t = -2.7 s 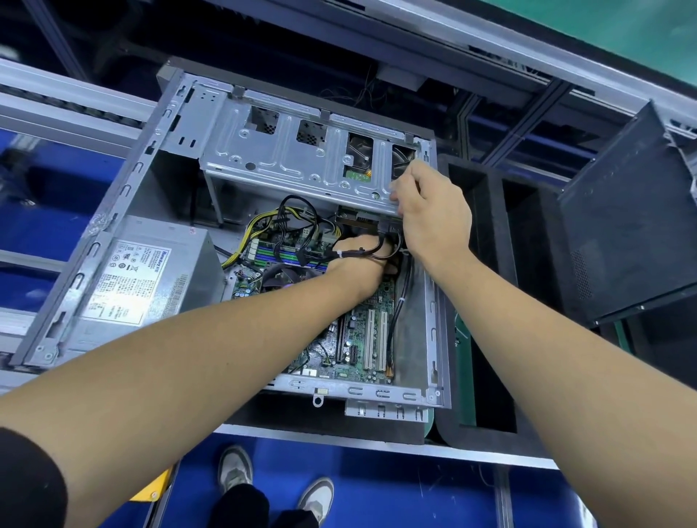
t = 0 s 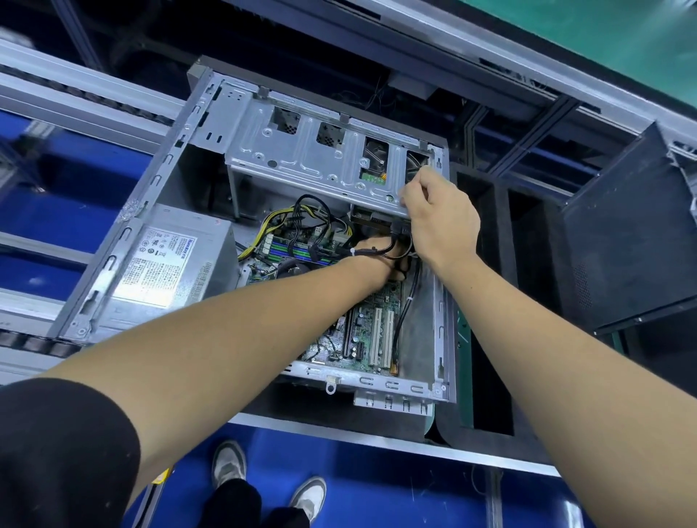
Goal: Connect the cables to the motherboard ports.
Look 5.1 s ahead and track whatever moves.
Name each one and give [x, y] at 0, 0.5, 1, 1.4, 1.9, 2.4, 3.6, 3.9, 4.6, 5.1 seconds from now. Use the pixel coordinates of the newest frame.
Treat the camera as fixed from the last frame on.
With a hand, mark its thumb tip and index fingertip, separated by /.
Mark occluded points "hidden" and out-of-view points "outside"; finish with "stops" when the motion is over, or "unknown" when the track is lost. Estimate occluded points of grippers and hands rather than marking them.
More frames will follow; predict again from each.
yellow and black power cable bundle: [285, 218] [285, 218] [285, 218] [285, 218] [285, 218] [285, 218] [285, 218] [263, 236] [284, 240] [303, 231]

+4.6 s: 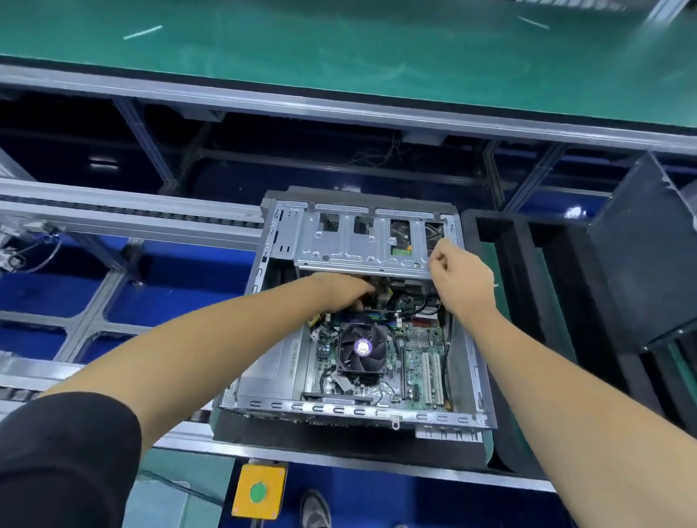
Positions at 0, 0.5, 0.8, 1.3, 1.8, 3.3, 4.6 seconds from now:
yellow and black power cable bundle: [340, 308] [354, 302] [335, 298] [336, 296] [370, 294] [360, 304] [360, 305]
left hand: [362, 297]/[370, 291] [344, 302]/[351, 301] [348, 298]/[356, 285] [349, 254]/[344, 259] [366, 306]/[368, 284] [340, 298]/[342, 303] [354, 295]/[348, 295]
right hand: [440, 261]/[438, 269] [440, 260]/[437, 268] [428, 266]/[426, 266] [359, 298]/[370, 301] [400, 263]/[397, 260] [381, 355]/[387, 349] [375, 361]/[383, 358]

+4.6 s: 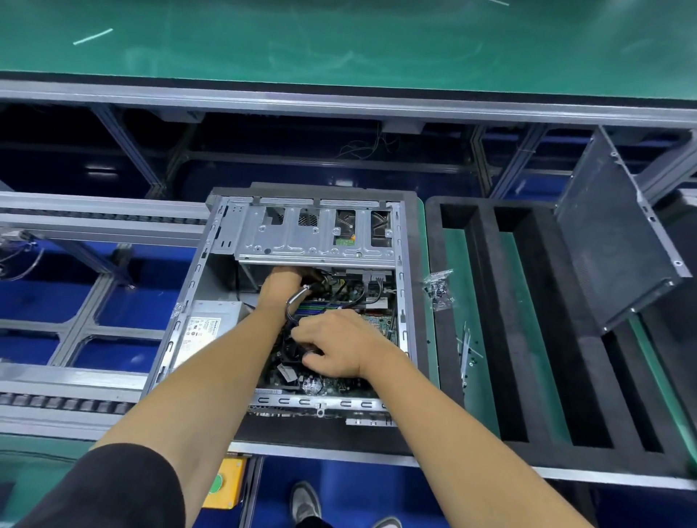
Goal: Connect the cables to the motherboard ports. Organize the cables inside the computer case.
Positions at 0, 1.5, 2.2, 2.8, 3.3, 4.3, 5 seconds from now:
yellow and black power cable bundle: [305, 296] [279, 289] [271, 288] [281, 292] [238, 301] hidden hidden
left hand: [307, 287]/[303, 287] [278, 311]/[262, 305] [275, 271]/[280, 293] [272, 295]/[265, 293] [221, 293]/[229, 288] outside outside
right hand: [307, 350]/[317, 347] [354, 276]/[342, 287] [281, 316]/[272, 307] [281, 308]/[294, 294] [248, 314]/[241, 303] outside outside

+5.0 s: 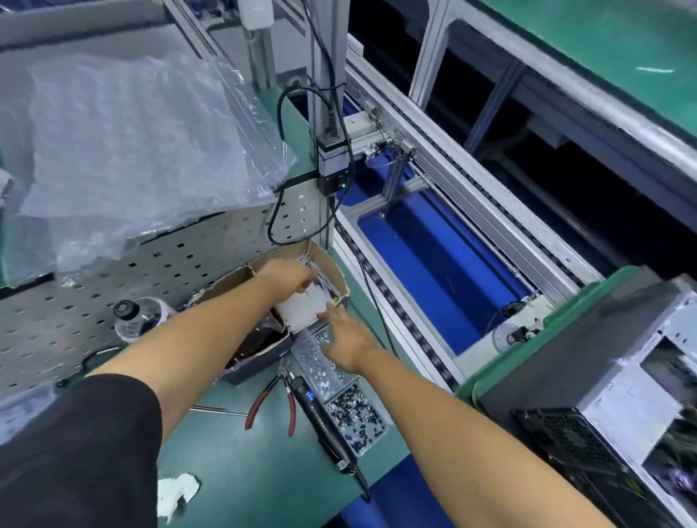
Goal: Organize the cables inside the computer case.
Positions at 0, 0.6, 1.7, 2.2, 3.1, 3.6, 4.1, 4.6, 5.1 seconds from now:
yellow and black power cable bundle: hidden [691, 427] [691, 427] [650, 401] [655, 403] [655, 404] [651, 396] [659, 402] [646, 403]
white zip tie: [308, 269] [310, 257] outside outside [688, 398] [670, 406] [675, 405] [681, 403] [670, 398]
left hand: [296, 288]/[297, 290] [296, 282]/[299, 283] outside outside [666, 380]/[653, 378] [657, 386]/[635, 367] [654, 379]/[641, 372] [682, 392]/[667, 393] [672, 392]/[667, 394]
right hand: [327, 346]/[320, 308] [347, 347]/[350, 328] outside [696, 434]/[684, 432] [676, 422]/[678, 411] [677, 430]/[693, 421] [678, 416]/[658, 416] [679, 419]/[673, 422] [669, 402]/[658, 413]

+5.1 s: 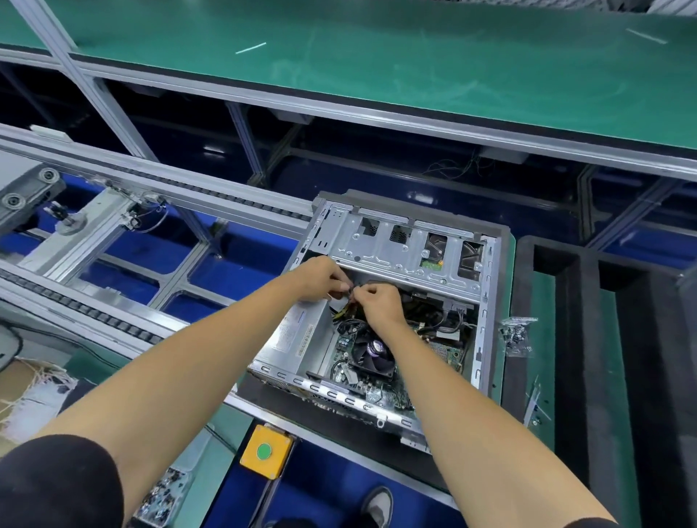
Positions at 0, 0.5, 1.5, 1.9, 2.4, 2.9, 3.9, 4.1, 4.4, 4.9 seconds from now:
left hand: [345, 287]/[349, 290] [347, 295]/[351, 292] [340, 294]/[339, 294] [346, 297]/[342, 297] [342, 294]/[343, 296] [337, 290]/[340, 295] [346, 292]/[336, 299] [342, 289]/[333, 296] [338, 285]/[332, 295] [340, 282]/[333, 290]
right hand: [355, 294]/[355, 307] [356, 294]/[354, 301] [356, 291]/[350, 303] [357, 293]/[356, 305] [357, 294]/[360, 304] [354, 292]/[354, 301] [348, 289]/[349, 296] [352, 288]/[357, 302] [349, 293]/[357, 297] [341, 290]/[345, 288]

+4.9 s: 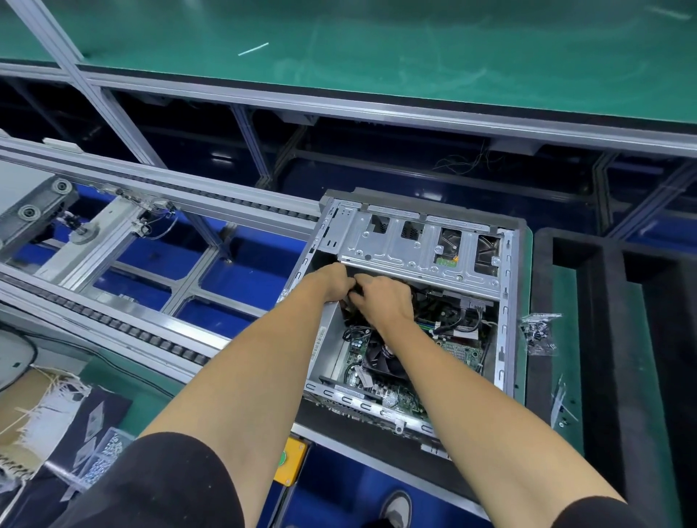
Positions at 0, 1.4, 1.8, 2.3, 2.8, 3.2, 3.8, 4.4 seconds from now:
yellow and black power cable bundle: [351, 304] [369, 299] [374, 303] hidden hidden hidden [370, 300] [365, 300]
left hand: [350, 281]/[344, 289] [361, 297]/[363, 295] [352, 293]/[363, 299] [357, 303]/[363, 306] [356, 295]/[362, 294] [357, 293]/[364, 294] [349, 286]/[345, 280] [366, 292]/[359, 294]
right hand: [352, 289]/[356, 287] [369, 292]/[376, 294] [375, 289]/[377, 291] [375, 283]/[384, 295] [387, 288]/[387, 297] [388, 287]/[387, 296] [383, 290]/[380, 285] [393, 329]/[397, 333]

